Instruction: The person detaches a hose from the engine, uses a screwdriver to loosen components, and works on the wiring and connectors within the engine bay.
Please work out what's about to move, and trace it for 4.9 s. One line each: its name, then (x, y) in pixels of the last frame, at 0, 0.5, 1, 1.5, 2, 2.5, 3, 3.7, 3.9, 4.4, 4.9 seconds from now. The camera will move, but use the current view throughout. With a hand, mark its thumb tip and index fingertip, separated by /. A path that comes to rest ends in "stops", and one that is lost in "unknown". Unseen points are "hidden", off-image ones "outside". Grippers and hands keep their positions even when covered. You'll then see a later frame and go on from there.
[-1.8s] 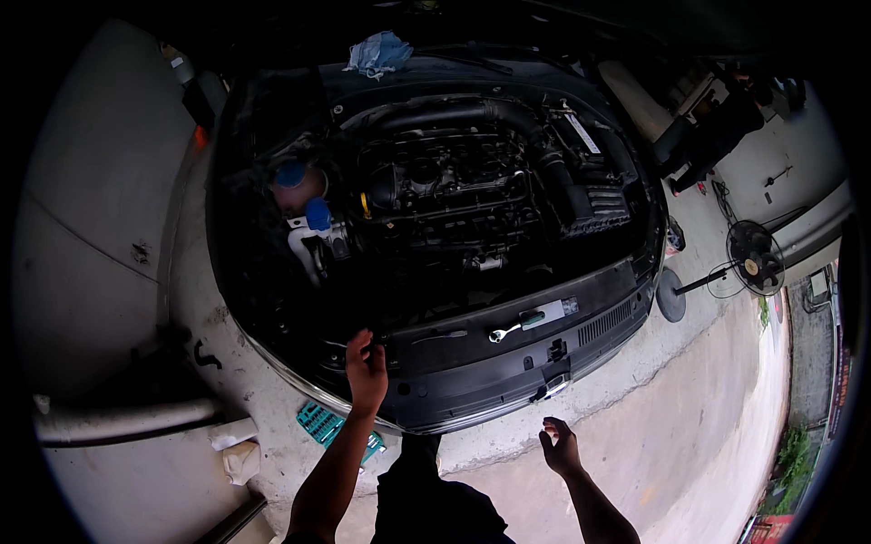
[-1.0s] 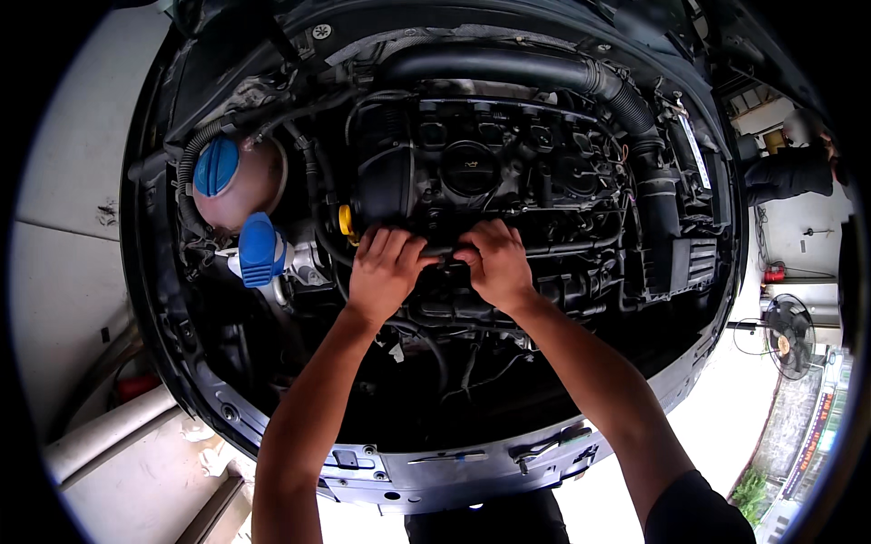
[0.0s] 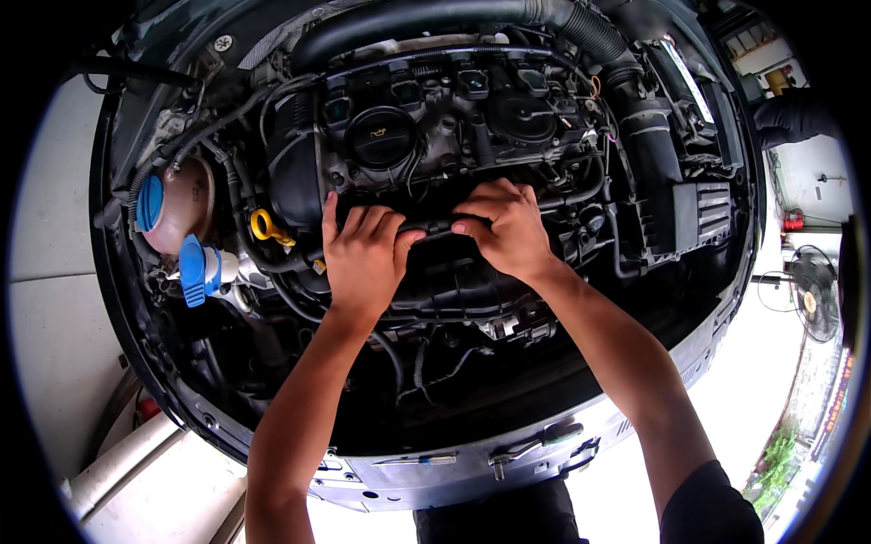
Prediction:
black rubber hose: (438, 227) (467, 222) (489, 212) (491, 210) (536, 197) (543, 183) (527, 169) (504, 125) (514, 125) (460, 121) (387, 131)
left hand: (418, 228)/(399, 222) (432, 220)/(422, 196) (481, 210)/(468, 202) (477, 208)/(469, 199) (548, 208)/(536, 176) (553, 188)/(537, 180) (533, 176)/(522, 160) (527, 131)/(513, 115) (530, 130)/(515, 113) (401, 163)/(398, 123) (312, 177)/(297, 172)
right hand: (460, 224)/(460, 217) (500, 187)/(500, 173) (513, 212)/(515, 207) (514, 206)/(515, 202) (576, 182)/(569, 170) (573, 187)/(572, 177) (592, 188)/(602, 167) (596, 160)/(602, 152) (593, 157)/(600, 145) (576, 141)/(577, 141) (577, 160)/(588, 164)

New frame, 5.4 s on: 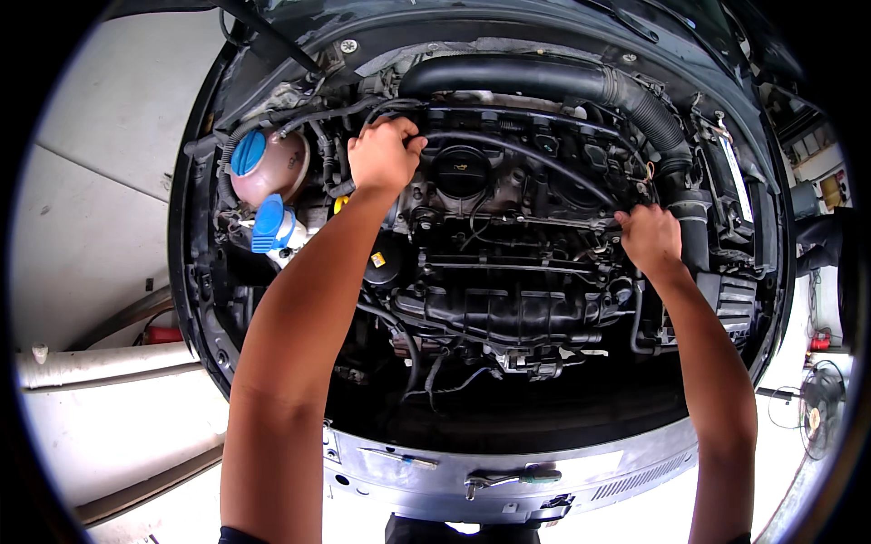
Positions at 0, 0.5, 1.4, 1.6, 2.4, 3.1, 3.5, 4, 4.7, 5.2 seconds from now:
black rubber hose: (483, 139) (493, 153) (517, 186) (494, 190) stops
small screwdriver: (400, 457) (400, 457) (400, 457) (400, 457) (400, 457) (400, 457) (400, 457) (400, 457) (400, 457) (380, 451)
left hand: (421, 142)/(412, 134) (410, 169)/(401, 150) (388, 238)/(375, 193) (389, 285)/(358, 235) (377, 396)/(368, 378) (488, 233)/(487, 233) (482, 234)/(482, 235) (473, 229)/(474, 229) (464, 232)/(466, 216) (371, 456)/(363, 443)
right hand: (621, 215)/(636, 229) (629, 234)/(639, 211) (643, 245)/(627, 214) (653, 258)/(646, 222) (567, 343)/(566, 326) (504, 224)/(507, 212) (502, 225)/(502, 223) (499, 224)/(498, 224) (514, 404)/(510, 391) (415, 465)/(415, 462)

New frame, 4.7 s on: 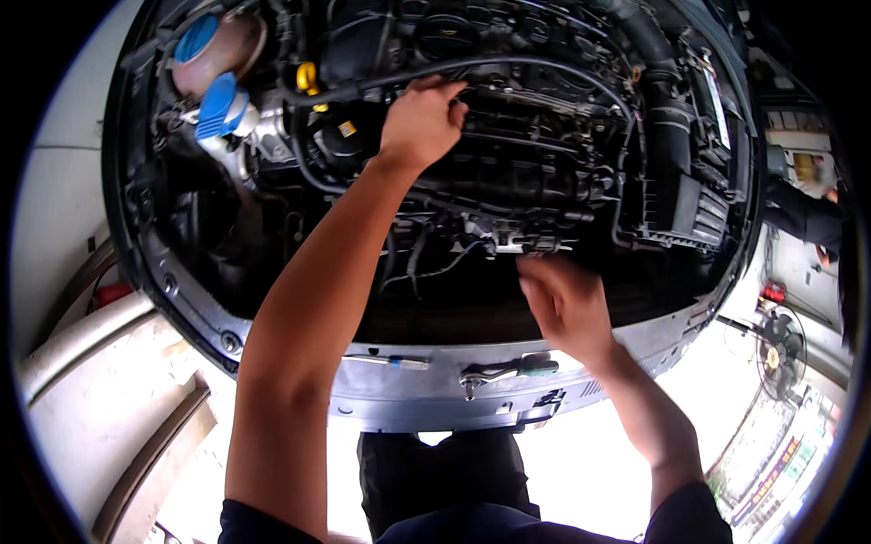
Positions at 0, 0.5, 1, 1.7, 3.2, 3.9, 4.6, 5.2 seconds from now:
small screwdriver: (388, 360) (372, 355) (544, 131) (533, 108) (559, 130) (561, 126) (461, 358) (426, 395)
left hand: (463, 102)/(465, 87) (359, 363)/(350, 349) (432, 191)/(425, 157) (486, 96)/(479, 88) (436, 99)/(431, 96) (363, 257)/(356, 231) (391, 221)/(357, 194) (394, 316)/(387, 290)
right hand: (528, 283)/(526, 267) (410, 367)/(411, 364) (558, 152)/(556, 143) (547, 121)/(541, 109) (559, 145)/(555, 141) (567, 148)/(564, 139) (489, 362)/(483, 353) (447, 367)/(445, 364)

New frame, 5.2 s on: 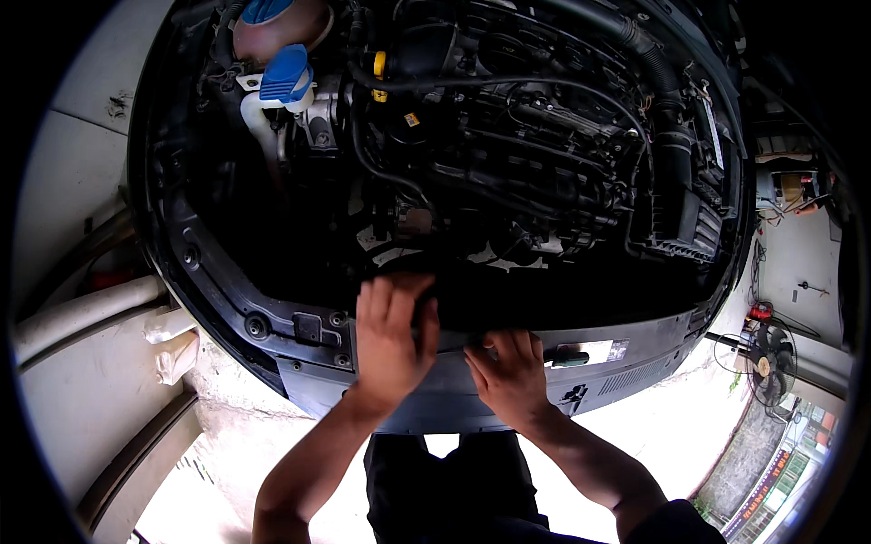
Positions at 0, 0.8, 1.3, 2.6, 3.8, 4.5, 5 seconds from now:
small screwdriver: (481, 372) (441, 414) (306, 485) (286, 354) (288, 353) hidden hidden
ratchet wrench with green and black handle: (555, 360) (484, 409) (339, 502) (298, 320) (282, 312) (263, 483) (355, 501)
left hand: (433, 304)/(429, 275) (443, 448)/(429, 418) (312, 504)/(325, 504) (281, 370)/(276, 365) (280, 370)/(278, 365) (251, 480)/(255, 472) (337, 493)/(343, 486)
right hand: (477, 361)/(477, 356) (495, 414)/(491, 411) (338, 513)/(347, 505) (287, 309)/(290, 315) (275, 314)/(279, 317) (265, 491)/(271, 487) (350, 511)/(350, 497)

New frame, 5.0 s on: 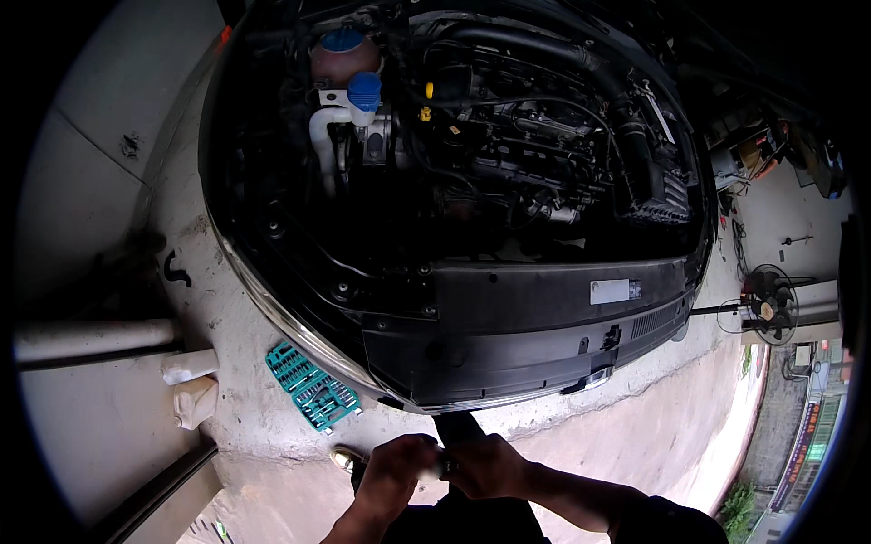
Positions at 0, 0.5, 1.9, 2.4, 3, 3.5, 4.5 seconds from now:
ratchet wrench with green and black handle: (444, 464) hidden (417, 222) (431, 220) (426, 224) (422, 221) (429, 213)
left hand: (425, 457)/(429, 450) (449, 375)/(449, 357) (401, 192)/(411, 193) (431, 192)/(426, 186) (425, 194)/(422, 184) (424, 189)/(421, 185) (423, 185)/(425, 188)
right hand: (439, 480)/(437, 465) (485, 350)/(487, 376) (418, 238)/(421, 235) (425, 239)/(423, 233) (418, 241)/(417, 234) (415, 227)/(415, 229) (421, 220)/(422, 230)

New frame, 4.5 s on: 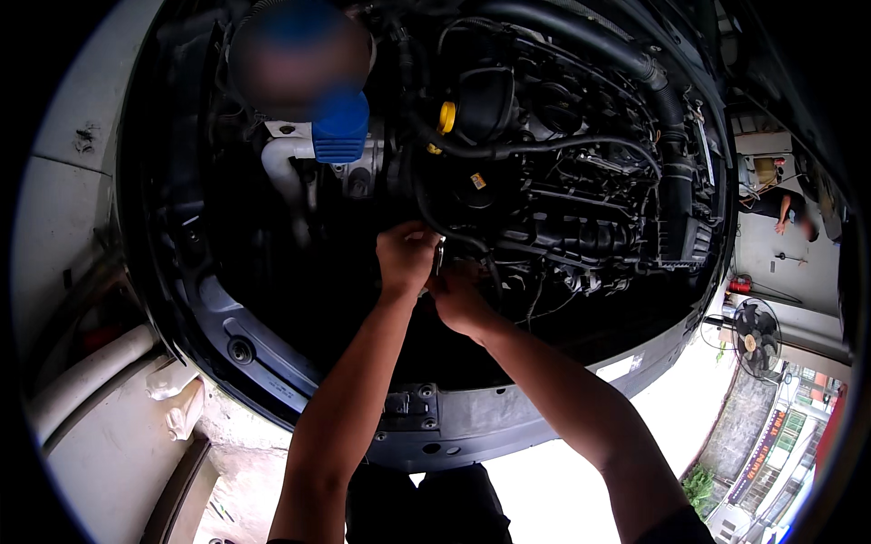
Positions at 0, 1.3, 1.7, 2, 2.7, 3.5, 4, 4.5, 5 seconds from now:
ratchet wrench with green and black handle: (438, 268) hidden hidden (427, 275) (430, 279) (434, 284) (437, 267) (473, 312) (534, 311)
left hand: (434, 229)/(435, 233) (382, 233)/(382, 228) (405, 241)/(403, 233) (427, 235)/(425, 233) (437, 232)/(435, 235) (430, 229)/(433, 237) (433, 225)/(433, 233) (460, 282)/(468, 271) (548, 304)/(530, 288)
right hand: (428, 276)/(427, 282) (411, 268)/(402, 273) (431, 265)/(424, 284) (431, 280)/(432, 282) (429, 272)/(429, 274) (431, 262)/(424, 277) (427, 267)/(426, 280) (485, 320)/(482, 316) (573, 323)/(575, 327)

